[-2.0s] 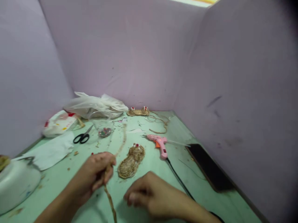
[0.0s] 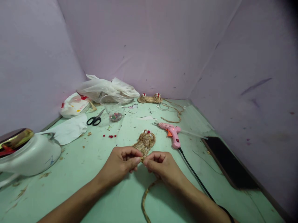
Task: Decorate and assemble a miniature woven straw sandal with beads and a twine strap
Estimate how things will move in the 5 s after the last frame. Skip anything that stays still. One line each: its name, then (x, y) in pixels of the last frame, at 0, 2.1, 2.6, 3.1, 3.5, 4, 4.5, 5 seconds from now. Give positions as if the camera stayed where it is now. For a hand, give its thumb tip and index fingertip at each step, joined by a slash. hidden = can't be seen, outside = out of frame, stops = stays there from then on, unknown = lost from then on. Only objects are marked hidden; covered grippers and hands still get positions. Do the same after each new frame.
braided twine strap: (147, 191) (145, 169) (147, 191) (145, 192) (148, 191) (148, 191) stops
left hand: (143, 161)/(143, 160) (93, 107)/(91, 104) (120, 143)/(118, 150) (143, 160)/(146, 164) (140, 152)/(136, 159) (140, 158)/(139, 161) (143, 157)/(142, 163) (144, 158)/(143, 160)
right hand: (144, 163)/(145, 167) (147, 171)/(146, 174) (149, 156)/(151, 163) (146, 159)/(147, 171) (144, 159)/(142, 168) (144, 158)/(144, 162) (144, 159)/(145, 161) (146, 158)/(146, 161)

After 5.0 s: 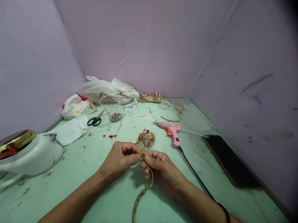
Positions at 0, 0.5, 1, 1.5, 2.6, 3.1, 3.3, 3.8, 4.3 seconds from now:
braided twine strap: (147, 188) (149, 192) (149, 196) (148, 190) (146, 181) (146, 186) (145, 183) (146, 187) (147, 187)
left hand: (142, 158)/(142, 159) (144, 163)/(146, 152) (143, 159)/(143, 167) (143, 153)/(146, 153) (133, 141)/(135, 139) (140, 153)/(143, 137) (138, 154)/(141, 135) (140, 157)/(144, 139) (137, 160)/(145, 138)
right hand: (144, 157)/(145, 161) (145, 159)/(148, 165) (144, 164)/(144, 171) (144, 157)/(144, 164) (151, 148)/(148, 150) (147, 154)/(144, 162) (148, 154)/(145, 160) (144, 155)/(142, 163) (145, 152)/(142, 153)

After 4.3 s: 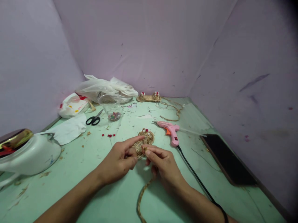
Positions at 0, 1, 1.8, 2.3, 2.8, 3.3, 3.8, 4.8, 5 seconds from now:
braided twine strap: (146, 186) (147, 187) (144, 187) (144, 186) (143, 188) (144, 195) (142, 191) (139, 192) (142, 193)
left hand: (136, 159)/(144, 137) (137, 154)/(139, 156) (140, 169)/(140, 177) (140, 166)/(141, 174) (143, 157)/(139, 166) (139, 168)/(138, 177) (146, 155)/(147, 154) (141, 150)/(139, 154) (141, 150)/(140, 153)
right hand: (144, 151)/(141, 152) (145, 156)/(148, 165) (147, 158)/(149, 166) (147, 156)/(149, 164) (147, 154)/(150, 164) (144, 168)/(149, 174) (145, 152)/(148, 161) (138, 165)/(138, 165) (139, 161)/(137, 163)

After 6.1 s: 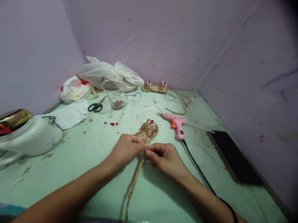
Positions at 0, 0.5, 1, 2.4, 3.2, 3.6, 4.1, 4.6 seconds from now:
braided twine strap: (135, 182) (135, 181) (136, 179) (131, 187) (135, 177) (135, 180) (136, 179) (135, 181)
left hand: (146, 148)/(144, 151) (146, 147)/(144, 150) (144, 146)/(143, 149) (142, 156)/(140, 163) unknown
right hand: (145, 152)/(145, 158) (146, 151)/(148, 157) (153, 153)/(152, 157) (144, 155)/(145, 158) (144, 151)/(151, 153) (145, 153)/(152, 153) (149, 155)/(147, 159) (149, 152)/(144, 157)

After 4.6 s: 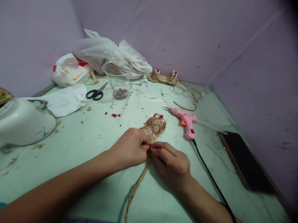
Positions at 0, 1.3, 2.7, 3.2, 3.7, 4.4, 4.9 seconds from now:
left hand: (146, 148)/(151, 154) (135, 150)/(139, 151) (136, 145)/(136, 150) (134, 145)/(135, 150) (134, 146)/(136, 151) (146, 147)/(147, 153) (147, 144)/(157, 136)
right hand: (155, 151)/(150, 156) (156, 151)/(152, 154) (159, 150)/(156, 153) (156, 149)/(158, 155) (155, 151)/(158, 157) (148, 148)/(149, 149) (151, 149)/(153, 151)

